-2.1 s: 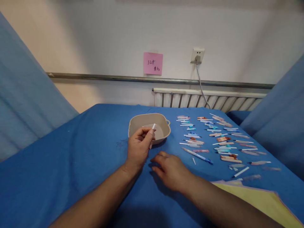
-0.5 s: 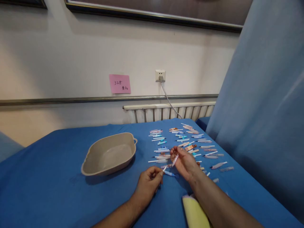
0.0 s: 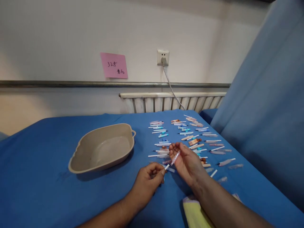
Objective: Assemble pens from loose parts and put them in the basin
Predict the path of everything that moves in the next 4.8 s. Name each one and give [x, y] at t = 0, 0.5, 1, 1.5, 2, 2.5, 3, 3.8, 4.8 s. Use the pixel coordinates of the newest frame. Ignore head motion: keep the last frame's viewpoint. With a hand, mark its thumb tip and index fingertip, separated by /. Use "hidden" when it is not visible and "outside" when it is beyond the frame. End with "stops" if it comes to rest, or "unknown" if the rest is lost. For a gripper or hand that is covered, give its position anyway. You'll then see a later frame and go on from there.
lavender pen body with white refill: [166, 168] [167, 170] [168, 171] [168, 171] [166, 171] [160, 164] [159, 164] [154, 161] [156, 161]
pink patterned pen barrel: [175, 158] [174, 162] [176, 160] [175, 164] [175, 165] [164, 168] [163, 169] [161, 162] [162, 165]
left hand: [167, 171]/[165, 176] [169, 171]/[165, 177] [169, 173]/[165, 180] [168, 174]/[165, 181] [166, 172]/[163, 178] [161, 166]/[161, 172] [161, 166]/[159, 172] [156, 162]/[154, 170] [158, 163]/[155, 170]
right hand: [178, 142]/[178, 144] [176, 145]/[177, 148] [180, 144]/[180, 146] [178, 146]/[176, 150] [179, 145]/[173, 155] [166, 158]/[166, 164] [167, 159]/[165, 165] [167, 156]/[165, 161] [158, 168]/[159, 167]

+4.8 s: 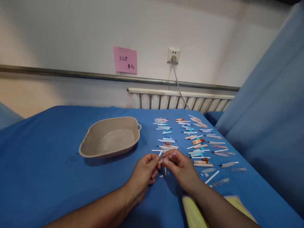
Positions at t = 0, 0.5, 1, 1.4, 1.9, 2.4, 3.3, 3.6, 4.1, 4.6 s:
lavender pen body with white refill: [160, 154] [157, 152] [156, 148] [159, 151] [159, 152] [167, 161] [162, 170] [160, 173] [166, 167] [165, 162]
pink patterned pen barrel: [166, 158] [164, 158] [161, 163] [172, 153] [174, 155] [175, 152] [175, 159] [176, 159] [177, 158] [180, 154]
left hand: [162, 156]/[159, 162] [159, 153]/[156, 160] [157, 151]/[156, 155] [160, 155]/[158, 159] [160, 155]/[158, 160] [168, 164]/[165, 168] [162, 168]/[168, 163] [165, 167]/[169, 164] [168, 164]/[167, 161] [167, 167]/[165, 162]
right hand: [163, 160]/[163, 159] [169, 154]/[169, 156] [160, 171]/[162, 170] [169, 155]/[171, 154] [170, 158]/[173, 147] [176, 147]/[177, 146] [172, 162]/[174, 160] [173, 164]/[173, 160] [175, 162]/[174, 158] [177, 156]/[178, 154]

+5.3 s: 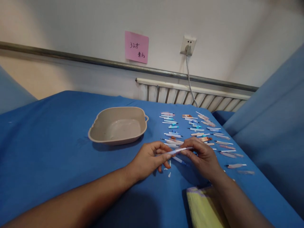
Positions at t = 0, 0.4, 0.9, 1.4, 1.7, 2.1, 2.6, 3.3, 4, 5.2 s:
lavender pen body with white refill: [172, 153] [173, 154] [165, 155] [173, 151] [173, 153] [171, 155] [173, 155] [175, 150] [171, 156] [160, 144]
pink patterned pen barrel: [186, 149] [187, 151] [185, 152] [186, 149] [189, 150] [189, 149] [188, 146] [185, 148] [186, 151] [177, 153]
left hand: [173, 156]/[172, 153] [173, 155]/[171, 155] [173, 157]/[171, 156] [172, 153]/[169, 152] [171, 152]/[170, 154] [171, 151]/[171, 158] [174, 153]/[173, 158] [175, 153]/[174, 157] [172, 154]/[173, 158] [167, 150]/[166, 143]
right hand: [182, 151]/[181, 150] [182, 154]/[181, 155] [180, 154]/[179, 153] [183, 153]/[183, 150] [182, 154]/[184, 151] [180, 154]/[184, 152] [180, 147]/[185, 150] [174, 152]/[180, 153] [181, 150]/[184, 152] [175, 156]/[177, 156]

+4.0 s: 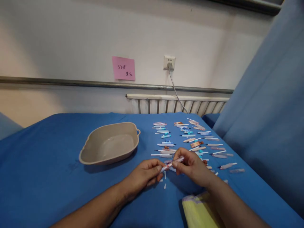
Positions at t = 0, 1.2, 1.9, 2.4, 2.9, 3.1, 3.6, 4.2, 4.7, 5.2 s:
lavender pen body with white refill: [164, 168] [151, 158] [150, 153] [150, 154] [148, 156] stops
pink patterned pen barrel: [177, 161] [165, 165] [163, 162] [162, 164] [155, 164] stops
left hand: [164, 166]/[167, 170] [157, 163]/[157, 157] [159, 155]/[154, 154] [159, 156]/[156, 156] [158, 159]/[155, 157] [158, 160]/[155, 157] [160, 160]/[155, 159] [160, 160]/[156, 160] [160, 160]/[157, 159] [162, 162]/[156, 157]
right hand: [172, 161]/[175, 163] [167, 167]/[170, 167] [166, 164]/[165, 168] [165, 160]/[169, 174] [167, 166]/[167, 169] [167, 166]/[167, 168] [166, 168]/[167, 169] [166, 164]/[169, 173] [167, 162]/[171, 175] [168, 163]/[168, 170]

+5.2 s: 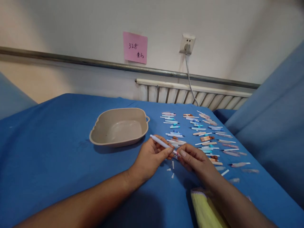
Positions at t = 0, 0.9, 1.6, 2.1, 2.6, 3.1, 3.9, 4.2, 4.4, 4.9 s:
lavender pen body with white refill: [161, 142] [150, 130] [153, 135] [152, 135] [153, 135] [156, 139] [157, 141] [155, 139] [155, 138] [158, 140]
pink patterned pen barrel: [178, 154] [196, 144] [183, 162] [187, 175] stops
blue and clear pen: [174, 156] [174, 156] [174, 156] [176, 155] [176, 155] [174, 160] [172, 167] stops
left hand: [175, 150]/[168, 144] [159, 132]/[156, 129] [163, 137]/[158, 134] [161, 137]/[158, 133] [162, 137]/[158, 134] [165, 142]/[161, 139] [165, 143]/[161, 140] [164, 141]/[160, 138] [166, 141]/[160, 137] [171, 144]/[164, 142]
right hand: [180, 152]/[179, 158] [193, 143]/[192, 144] [182, 163]/[182, 163] [187, 160]/[185, 156] [187, 159]/[185, 159] [187, 161]/[185, 163] [184, 151]/[182, 150] [181, 154]/[181, 154] stops

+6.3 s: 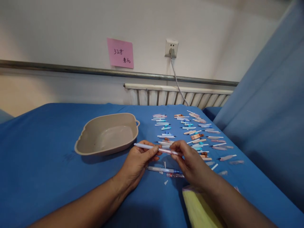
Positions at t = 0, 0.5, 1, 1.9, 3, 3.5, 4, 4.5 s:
pink patterned pen barrel: [174, 153] [172, 152] [171, 151] [167, 155] [173, 158] [167, 155] [167, 155] [170, 159]
left hand: [159, 148]/[155, 149] [158, 148]/[155, 147] [158, 147]/[154, 146] [161, 151]/[158, 148] [161, 149]/[159, 147] [161, 150]/[159, 147] [161, 152]/[161, 147] [159, 159]/[163, 152]
right hand: [175, 156]/[172, 152] [174, 156]/[169, 152] [171, 157]/[167, 153] [171, 154]/[170, 161] [165, 160]/[169, 152] [168, 150]/[170, 161] [172, 157]/[171, 163] [176, 155]/[178, 170]

